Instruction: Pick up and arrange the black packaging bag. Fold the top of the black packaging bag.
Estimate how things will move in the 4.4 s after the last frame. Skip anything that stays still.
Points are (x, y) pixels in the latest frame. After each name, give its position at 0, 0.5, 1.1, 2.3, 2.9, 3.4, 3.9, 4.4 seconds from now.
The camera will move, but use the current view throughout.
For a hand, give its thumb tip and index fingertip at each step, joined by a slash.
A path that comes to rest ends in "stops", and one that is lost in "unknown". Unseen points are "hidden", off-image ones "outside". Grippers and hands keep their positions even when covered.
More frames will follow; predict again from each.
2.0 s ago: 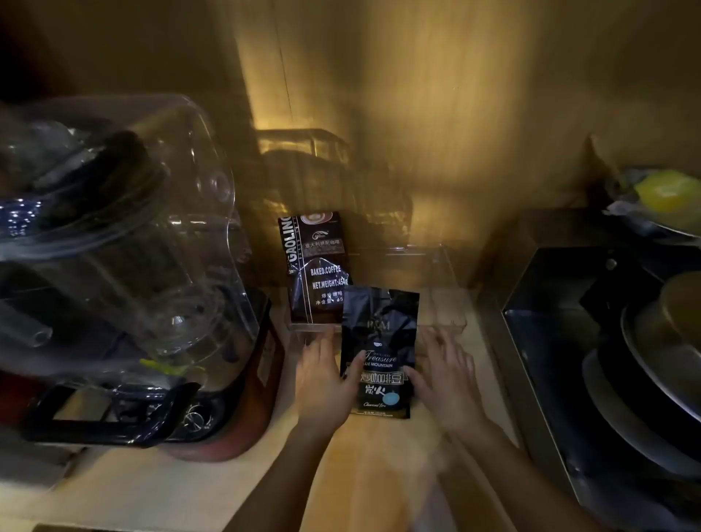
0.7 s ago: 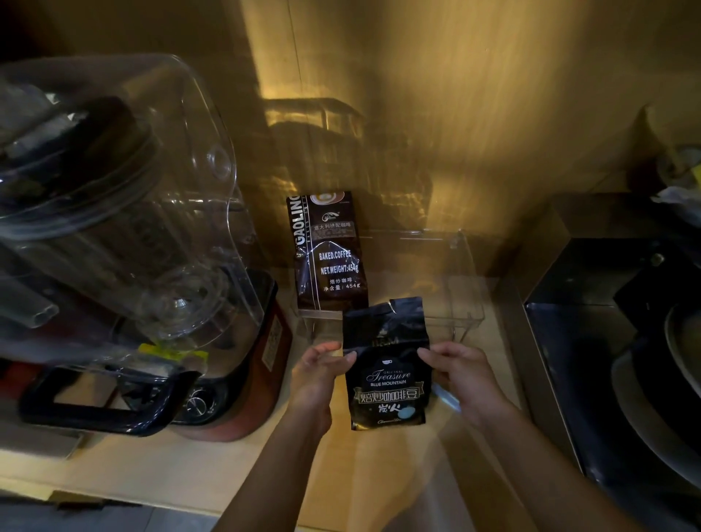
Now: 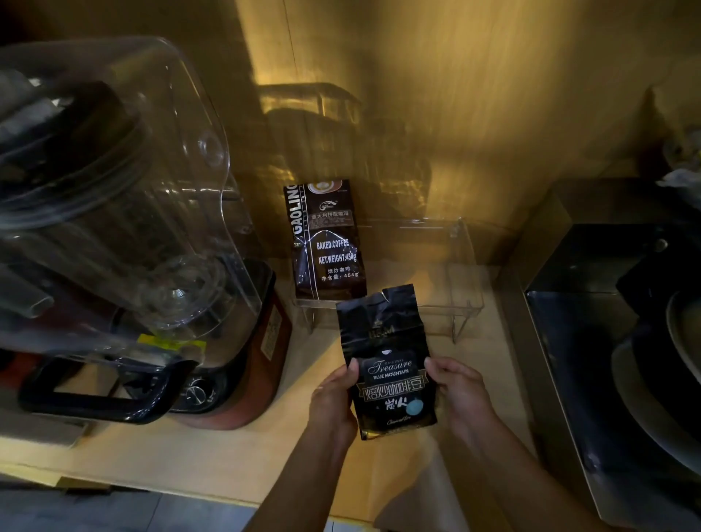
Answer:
black coffee bag: (388, 364) (393, 371) (393, 384) (394, 399) (403, 415) (407, 425) (405, 431) (400, 426)
left hand: (364, 366)/(370, 364) (365, 402)/(363, 411) (378, 385)/(349, 377) (371, 372)/(375, 366) (399, 388)/(395, 392) (382, 387)/(372, 418) (396, 405)/(392, 407) (374, 402)/(366, 412)
right hand: (421, 365)/(420, 365) (430, 387)/(438, 389) (418, 374)/(437, 366) (425, 365)/(423, 358) (416, 375)/(418, 384) (409, 384)/(429, 397) (396, 398)/(402, 412) (410, 387)/(418, 401)

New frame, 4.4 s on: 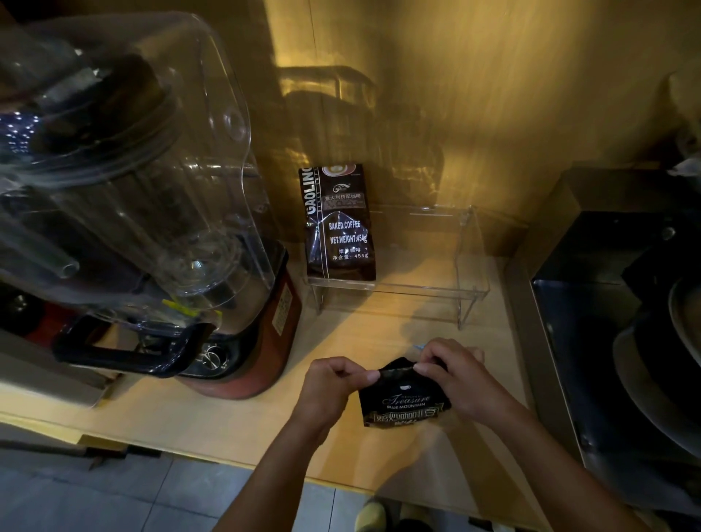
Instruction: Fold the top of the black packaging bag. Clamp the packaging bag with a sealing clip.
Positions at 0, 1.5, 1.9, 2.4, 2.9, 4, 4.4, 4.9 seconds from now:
black coffee bag: (403, 397) (405, 390) (407, 385) (406, 383) (412, 382) (401, 382) (397, 380) (395, 377)
light blue sealing clip: (419, 349) (419, 349) (419, 349) (447, 362) (463, 335) (466, 321) (492, 305) (491, 303)
left hand: (379, 375)/(371, 382) (413, 350)/(413, 347) (413, 345)/(419, 350) (408, 349)/(417, 356) (399, 350)/(432, 344) (409, 311)/(418, 336) (405, 307)/(411, 332) (408, 343)/(419, 336)
right hand: (414, 362)/(421, 373) (412, 344)/(414, 356) (449, 347)/(447, 342) (465, 385)/(465, 378) (469, 364)/(469, 367) (450, 358)/(449, 350) (457, 340)/(455, 335) (464, 355)/(463, 356)

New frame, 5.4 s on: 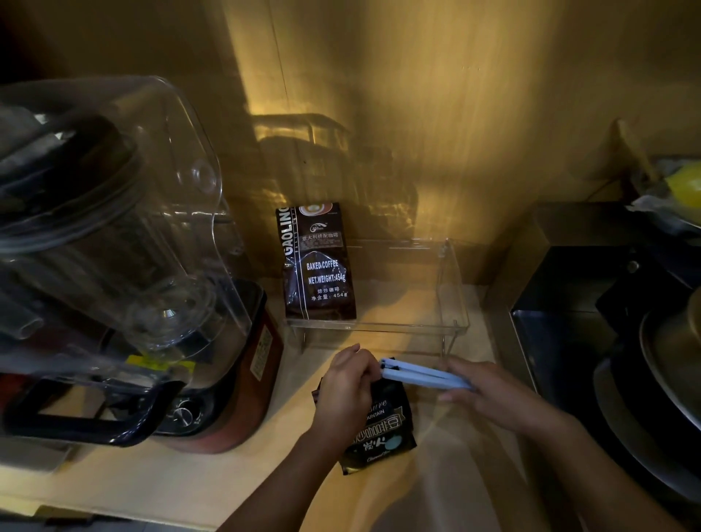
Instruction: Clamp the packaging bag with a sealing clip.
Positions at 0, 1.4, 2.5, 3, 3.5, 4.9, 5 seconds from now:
black coffee bag: (378, 422) (392, 428) (403, 434) (398, 431) (399, 430) (375, 434) (376, 435)
light blue sealing clip: (426, 375) (414, 393) (369, 400) (363, 400) (362, 396) (371, 405) (368, 405)
left hand: (367, 373)/(375, 377) (377, 391)/(398, 391) (389, 393)/(397, 393) (381, 400)/(391, 396) (391, 384)/(396, 386) (366, 404)/(354, 390) (369, 407)/(357, 393)
right hand: (437, 394)/(423, 368) (419, 403)/(420, 394) (397, 412)/(396, 395) (406, 407)/(406, 395) (398, 403)/(396, 391) (384, 403)/(385, 390) (374, 403)/(374, 389)

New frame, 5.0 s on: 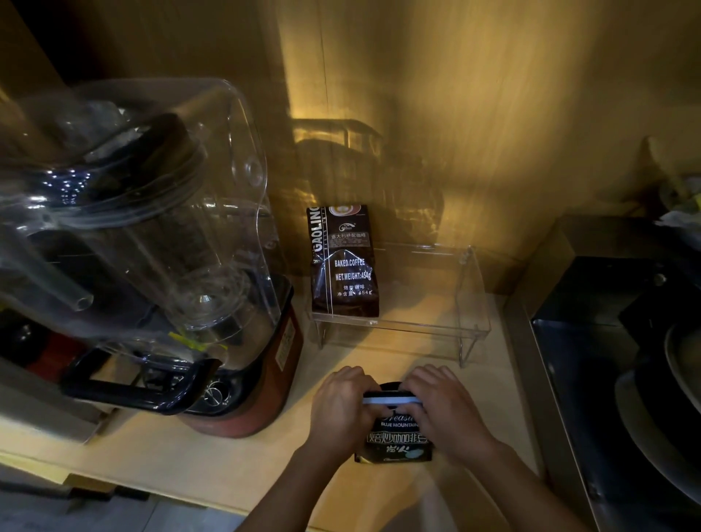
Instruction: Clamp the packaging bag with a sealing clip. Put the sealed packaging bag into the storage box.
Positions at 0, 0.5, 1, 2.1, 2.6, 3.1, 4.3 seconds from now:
black coffee bag: (395, 428) (394, 428) (393, 431) (400, 421) (402, 415) (435, 326) (440, 236)
light blue sealing clip: (389, 399) (388, 402) (388, 405) (395, 389) (399, 380) (429, 277) (439, 204)
left hand: (390, 401)/(379, 387) (372, 408)/(362, 404) (370, 405)/(357, 415) (378, 400)/(358, 373) (370, 404)/(363, 416) (390, 311)/(380, 323) (423, 236)/(405, 232)
right hand: (395, 397)/(395, 384) (397, 399)/(400, 389) (405, 402)/(405, 395) (414, 393)/(420, 363) (433, 405)/(434, 411) (475, 301)/(482, 316) (448, 268)/(468, 247)

